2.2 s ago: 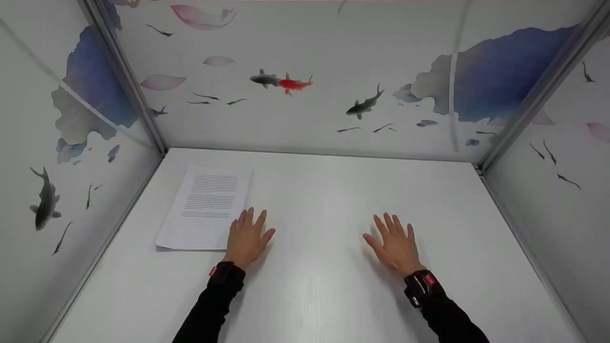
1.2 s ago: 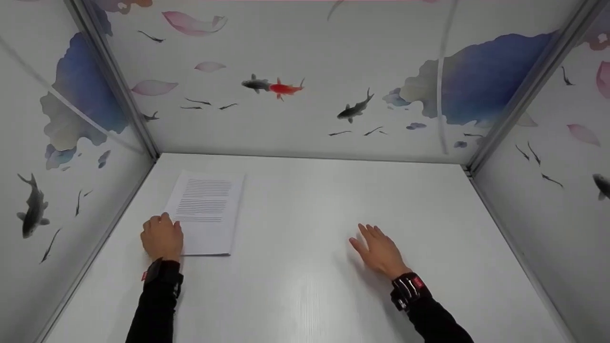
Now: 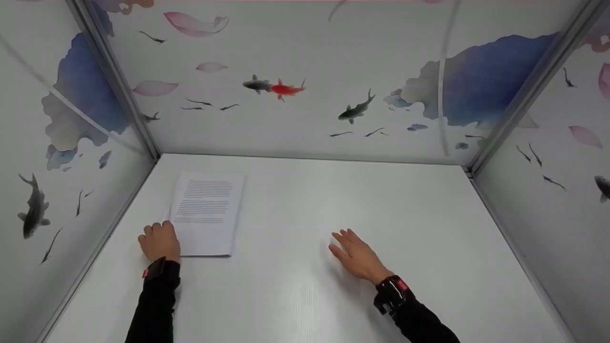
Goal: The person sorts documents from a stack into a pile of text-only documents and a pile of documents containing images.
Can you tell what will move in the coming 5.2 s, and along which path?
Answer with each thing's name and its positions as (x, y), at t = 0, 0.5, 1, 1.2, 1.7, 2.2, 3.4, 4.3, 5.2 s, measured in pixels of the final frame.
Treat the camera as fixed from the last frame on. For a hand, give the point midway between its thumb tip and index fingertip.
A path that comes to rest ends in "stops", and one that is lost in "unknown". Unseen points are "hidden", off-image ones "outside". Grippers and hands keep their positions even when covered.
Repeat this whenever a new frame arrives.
stapled text document: (202, 212) (218, 212) (226, 214) (226, 214) (239, 201) (288, 201) (317, 206) (354, 212) (372, 219)
left hand: (175, 233) (185, 224) (198, 234) (201, 234) (218, 216) (262, 211) (292, 219) (327, 239) (343, 241)
right hand: (337, 240) (330, 244) (327, 248) (326, 249) (322, 241) (328, 220) (351, 221) (390, 224) (411, 232)

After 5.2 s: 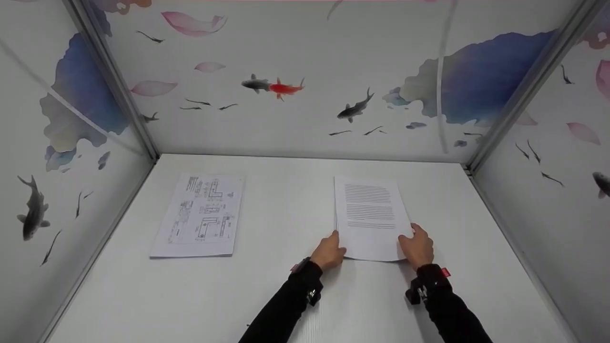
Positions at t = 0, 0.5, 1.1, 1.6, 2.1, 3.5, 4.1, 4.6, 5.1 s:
technical drawing document: (201, 213) (201, 213) (201, 213) (201, 213) (201, 213) (201, 213) (216, 217) (219, 215) (223, 210)
left hand: (344, 239) (347, 246) (334, 242) (317, 239) unknown
right hand: (411, 230) (407, 226) (361, 231) (350, 237) (338, 238) (313, 244) (309, 246) (306, 248) (298, 250)

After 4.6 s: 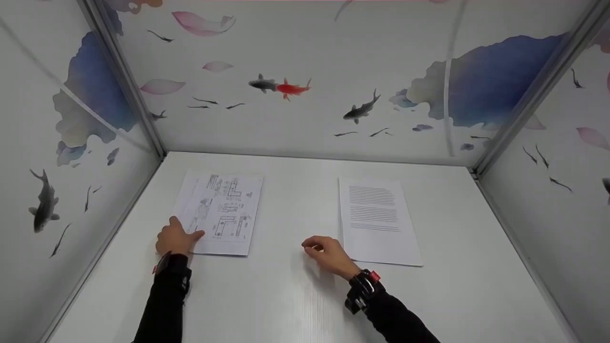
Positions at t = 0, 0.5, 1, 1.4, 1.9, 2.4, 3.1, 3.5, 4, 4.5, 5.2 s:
technical drawing document: (224, 212) (228, 209) (257, 192) (278, 196) (291, 201) (297, 187) (297, 201) (298, 216) stops
left hand: (198, 231) (199, 222) (228, 211) (248, 211) (260, 217) (266, 211) (271, 209) (275, 224) (272, 227) (268, 229) (266, 241)
right hand: (309, 248) (302, 250) (305, 235) (305, 229) (310, 224) (321, 212) (327, 219) (327, 224) (324, 231) (313, 243) (313, 245)

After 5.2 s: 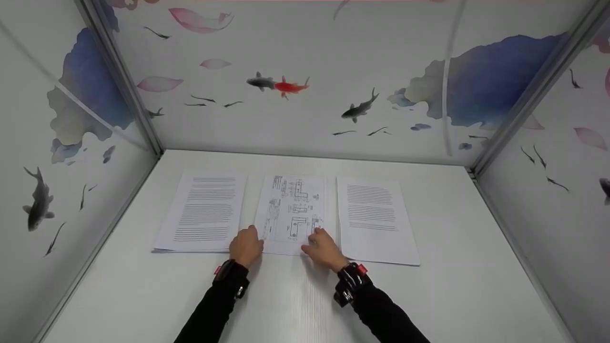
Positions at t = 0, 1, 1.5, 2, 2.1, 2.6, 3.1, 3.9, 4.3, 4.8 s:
stapled dense text document: (204, 210) (204, 210) (204, 210) (204, 210) (204, 210) (205, 209) (209, 210) (210, 206) (209, 187) (264, 187)
left hand: (264, 240) (263, 235) (221, 223) (192, 230) (191, 231) (193, 229) (197, 232) (177, 215) (182, 212) (229, 208)
right hand: (310, 244) (310, 245) (306, 241) (306, 239) (307, 238) (305, 239) (304, 240) (302, 241) (300, 239) (302, 217)

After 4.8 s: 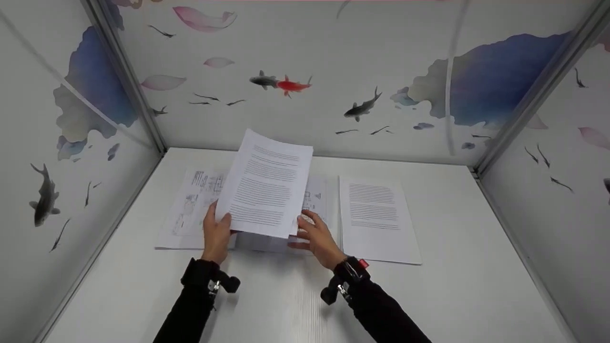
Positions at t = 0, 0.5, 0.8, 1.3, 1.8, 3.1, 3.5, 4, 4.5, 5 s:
stapled dense text document: (266, 185) (299, 191) (296, 194) (297, 196) (312, 196) (380, 211) (378, 216) (377, 217) (385, 215) (377, 217)
left hand: (231, 206) (263, 212) (267, 215) (268, 210) (286, 215) (348, 234) (350, 240) (351, 241) (359, 234) (350, 242)
right hand: (304, 215) (323, 209) (328, 210) (323, 212) (340, 216) (412, 224) (413, 226) stops

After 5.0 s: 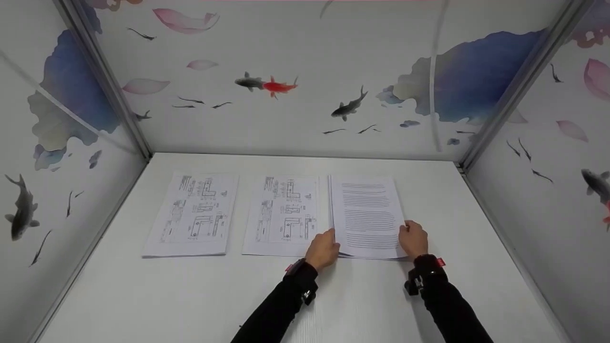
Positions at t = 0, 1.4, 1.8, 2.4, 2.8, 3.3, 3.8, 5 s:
technical drawing document: (193, 212) (193, 212) (193, 212) (193, 212) (193, 212) (193, 212) (193, 212) (206, 212)
left hand: (341, 241) (338, 247) (337, 240) (319, 231) (299, 228) (242, 214) (185, 228) (182, 228)
right hand: (406, 223) (401, 232) (400, 228) (379, 219) (358, 222) stops

